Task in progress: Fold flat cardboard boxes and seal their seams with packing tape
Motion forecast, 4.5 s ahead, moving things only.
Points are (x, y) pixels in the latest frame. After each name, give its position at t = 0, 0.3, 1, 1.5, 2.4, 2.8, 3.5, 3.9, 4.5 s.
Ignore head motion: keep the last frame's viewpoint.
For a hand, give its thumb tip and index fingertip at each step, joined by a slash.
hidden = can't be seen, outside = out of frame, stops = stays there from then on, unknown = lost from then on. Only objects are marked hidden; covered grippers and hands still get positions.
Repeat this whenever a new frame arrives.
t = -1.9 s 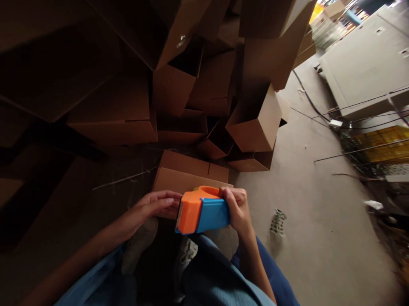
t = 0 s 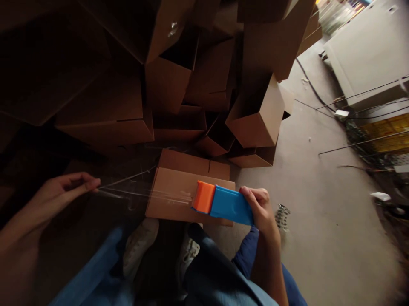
blue and orange tape dispenser: (222, 202) (216, 203) (207, 201) stops
left hand: (107, 179)/(97, 185) (104, 180)/(91, 190) (116, 181)/(103, 184) (121, 182)/(107, 184) (139, 184)/(129, 183) (150, 185)/(144, 184) (148, 183)/(138, 173) (141, 188)/(151, 186) (151, 184)/(153, 189)
right hand: (242, 187)/(255, 208) (230, 186)/(247, 205) (218, 185)/(233, 205) (217, 185)/(230, 205) (218, 186)/(233, 206) (218, 187)/(232, 207) (218, 187)/(231, 208) stops

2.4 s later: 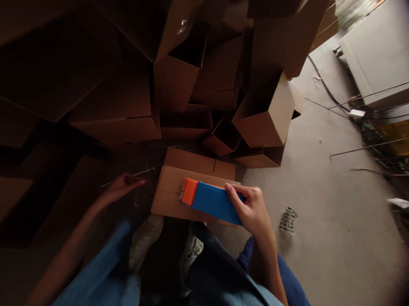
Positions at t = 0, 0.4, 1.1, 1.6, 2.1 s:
left hand: (146, 180)/(135, 180) (156, 182)/(150, 181) (154, 180)/(144, 170) (149, 183)/(157, 183) (157, 181)/(159, 186)

